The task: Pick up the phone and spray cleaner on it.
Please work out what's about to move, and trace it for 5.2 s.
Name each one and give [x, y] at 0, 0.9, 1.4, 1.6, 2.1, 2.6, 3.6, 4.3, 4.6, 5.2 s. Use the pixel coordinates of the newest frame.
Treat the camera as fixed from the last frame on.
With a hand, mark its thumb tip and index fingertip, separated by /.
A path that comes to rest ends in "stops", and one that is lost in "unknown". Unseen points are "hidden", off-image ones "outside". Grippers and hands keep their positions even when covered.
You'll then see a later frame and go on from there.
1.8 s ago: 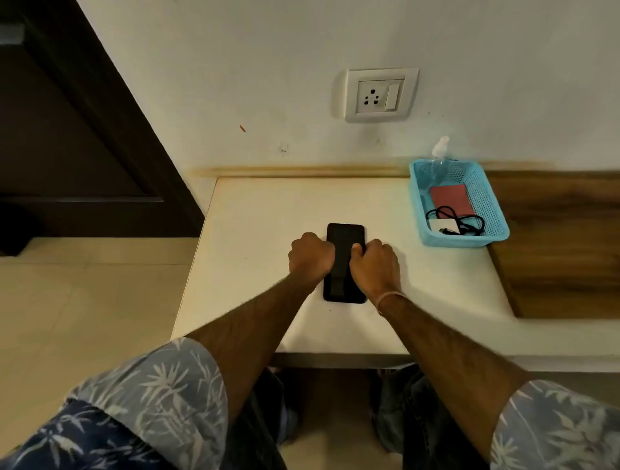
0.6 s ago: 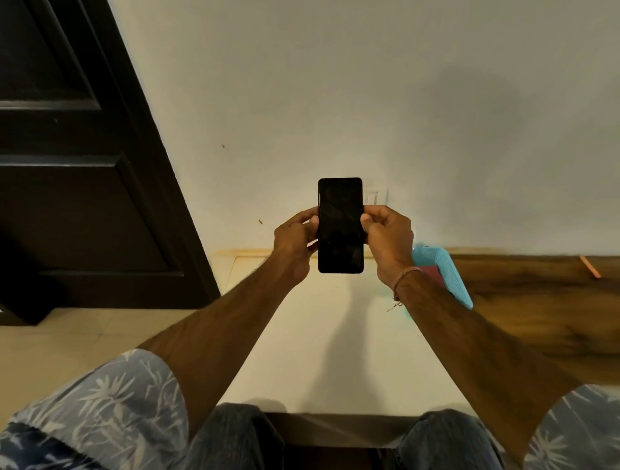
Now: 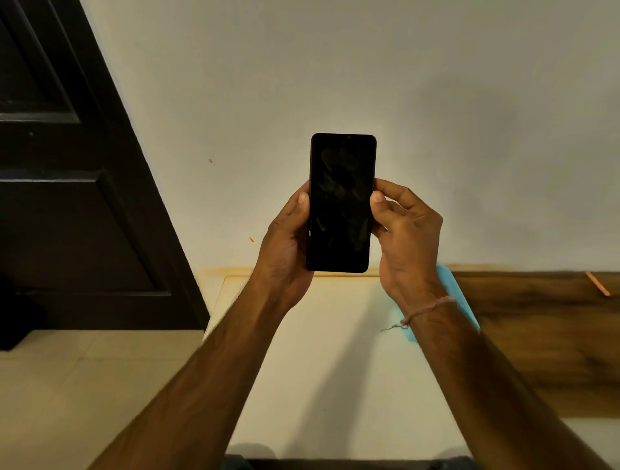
black smartphone: [341, 203] [336, 244] [328, 252] [324, 251] [316, 267] [321, 277] [326, 281] [324, 279] [323, 279] [320, 276]
clear spray bottle: [412, 266] [412, 266] [412, 266] [412, 266] [411, 258] [369, 299] [352, 303] [352, 294] [351, 295] [347, 299]
left hand: [305, 196]/[323, 181] [308, 241]/[330, 236] [304, 247]/[322, 244] [299, 247]/[317, 243] [294, 261]/[312, 258] [297, 273]/[319, 268] [302, 276]/[324, 274] [303, 273]/[321, 270] [302, 273]/[321, 269] [296, 271]/[319, 267]
right hand: [374, 192]/[373, 179] [373, 234]/[363, 226] [425, 266]/[451, 250] [397, 274]/[418, 251] [399, 252]/[423, 235] [350, 283]/[376, 247] [328, 292]/[349, 257] [334, 283]/[347, 250] [334, 284]/[346, 253] [330, 288]/[344, 254]

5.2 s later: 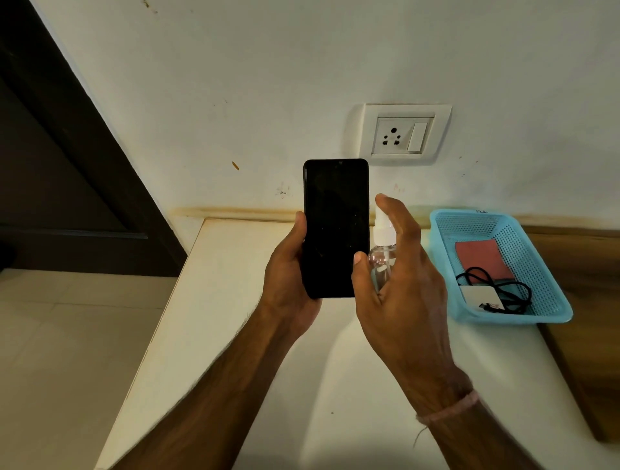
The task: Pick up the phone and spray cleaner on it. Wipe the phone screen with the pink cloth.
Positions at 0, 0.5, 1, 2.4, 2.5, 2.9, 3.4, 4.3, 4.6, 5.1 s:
black smartphone: [336, 228] [332, 221] [328, 217] [326, 221] [325, 222] [329, 222] [333, 221] [336, 220] [336, 228] [336, 230]
clear spray bottle: [384, 271] [374, 291] [380, 299] [403, 294] stops
pink cloth: [483, 261] [483, 261] [483, 261] [483, 261] [483, 261] [463, 250] [481, 208] [352, 254] [372, 200] [338, 170]
left hand: [299, 218]/[335, 214] [296, 215]/[331, 216] [293, 213]/[323, 210] [294, 209]/[328, 200] [293, 210]/[328, 204] [294, 211]/[326, 205] [303, 213]/[335, 208] [308, 217]/[351, 219] [311, 218]/[345, 213] [311, 218]/[352, 216]
right hand: [355, 250]/[386, 193] [346, 270]/[372, 216] [349, 279]/[379, 219] [482, 227]/[477, 218] [473, 242]/[466, 227] [462, 251]/[471, 239] [492, 199]/[502, 192] [328, 284]/[332, 240] [364, 244]/[351, 192] [330, 215]/[321, 195]

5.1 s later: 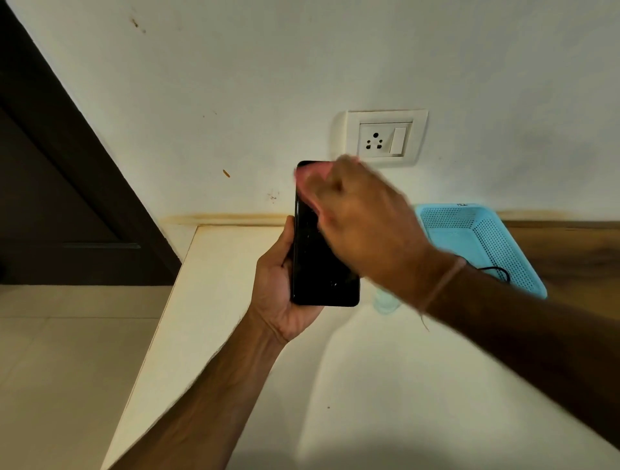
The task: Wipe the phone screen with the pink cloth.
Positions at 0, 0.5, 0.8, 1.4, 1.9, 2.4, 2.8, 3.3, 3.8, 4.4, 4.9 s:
black smartphone: [325, 234] [320, 228] [328, 234] [325, 234] [324, 233] [321, 234] [322, 230] [316, 232] [314, 235] [316, 228] [303, 222]
pink cloth: [318, 184] [313, 227] [335, 193] [351, 241] [365, 230] [324, 302] [309, 265] [308, 289] [310, 298] [323, 279] [341, 304]
left hand: [301, 224]/[339, 220] [294, 223]/[333, 219] [302, 226]/[339, 221] [298, 225]/[332, 218] [296, 225]/[333, 216] [296, 224]/[343, 226] [294, 225]/[343, 224] [289, 223]/[340, 222] [290, 225]/[338, 223] [299, 226]/[340, 224] [283, 218]/[334, 212]
right hand: [318, 220]/[309, 201] [314, 256]/[297, 232] [338, 217]/[324, 190] [360, 231]/[350, 207] [374, 244]/[361, 221] [357, 314]/[314, 277] [315, 306]/[297, 257] [305, 328]/[291, 277] [307, 332]/[299, 279] [302, 292]/[321, 235] [338, 334]/[321, 283]

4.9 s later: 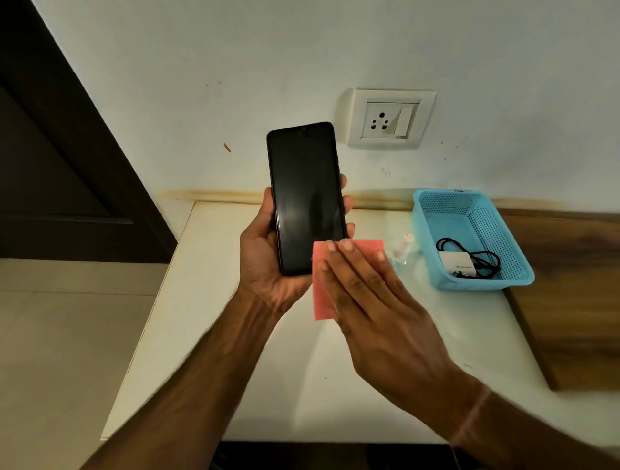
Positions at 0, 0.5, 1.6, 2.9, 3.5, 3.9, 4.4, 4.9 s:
black smartphone: [308, 198] [321, 202] [333, 227] [343, 223] [326, 216] [324, 214] [328, 215] [330, 219]
pink cloth: [346, 277] [322, 274] [322, 159] [318, 286] [319, 253] [325, 274] [330, 226] [320, 232]
left hand: [289, 193]/[339, 189] [291, 198]/[354, 200] [311, 212]/[341, 206] [318, 220]/[354, 212] [300, 209]/[351, 219] [296, 207]/[351, 211] [301, 207]/[343, 206] [298, 210]/[347, 213]
right hand: [340, 307]/[327, 257] [319, 301]/[299, 249] [317, 177]/[321, 120] [319, 230]/[339, 179] [306, 313]/[321, 269] [331, 307]/[305, 271] [341, 260]/[309, 223] [335, 276]/[301, 248]

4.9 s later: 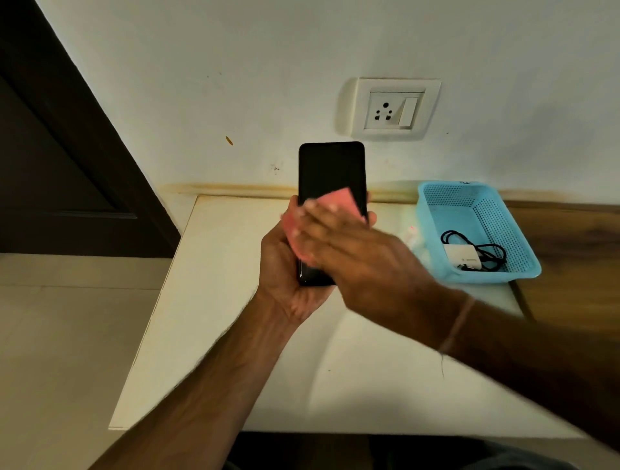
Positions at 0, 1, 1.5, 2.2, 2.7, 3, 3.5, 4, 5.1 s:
black smartphone: [333, 211] [314, 208] [310, 208] [316, 211] [318, 215] [309, 215] [315, 211] [320, 211] [341, 216]
pink cloth: [323, 225] [315, 247] [357, 233] [317, 260] [328, 255] [326, 258] [351, 245] [356, 235] [354, 225]
left hand: [301, 202]/[350, 205] [287, 198]/[340, 197] [291, 198]/[339, 195] [290, 200]/[343, 204] [292, 201]/[337, 204] [287, 204]/[330, 205] [293, 202]/[337, 204] [296, 199]/[341, 200] [314, 206]/[360, 209]
right hand: [338, 269]/[303, 241] [321, 283]/[306, 264] [341, 258]/[348, 242] [321, 279]/[318, 260] [335, 281]/[330, 264] [333, 289]/[328, 261] [357, 272]/[341, 254] [352, 263]/[345, 247] [345, 248]/[337, 233]

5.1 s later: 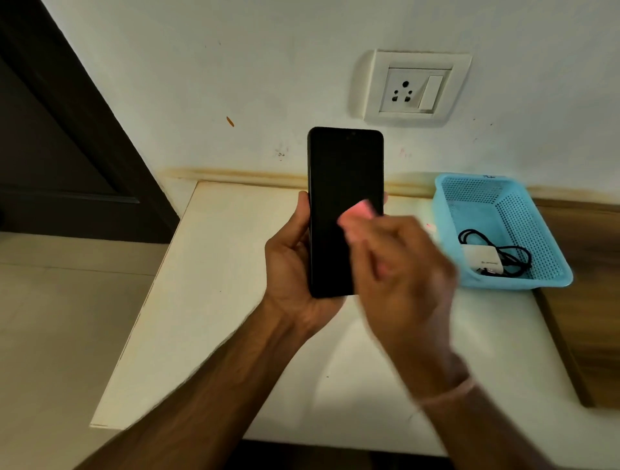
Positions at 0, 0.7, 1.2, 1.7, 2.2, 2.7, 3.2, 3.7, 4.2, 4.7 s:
black smartphone: [346, 210] [338, 209] [335, 203] [323, 203] stops
pink cloth: [360, 221] [356, 161] [315, 126] [295, 154] [298, 97] [306, 117] [293, 121] [293, 134] [293, 147] [300, 126]
left hand: [315, 197]/[368, 203] [304, 190]/[353, 185] [301, 194]/[345, 191] [295, 191]/[335, 186] [289, 187]/[336, 182] [289, 186]/[333, 180] stops
right hand: [349, 246]/[340, 229] [355, 194]/[339, 199] [339, 171]/[309, 174] [322, 164]/[296, 166] [324, 150]/[293, 145] [337, 160]/[297, 135] [334, 161]/[284, 136] [344, 160]/[289, 124] [341, 178]/[282, 156] [322, 158]/[300, 149]

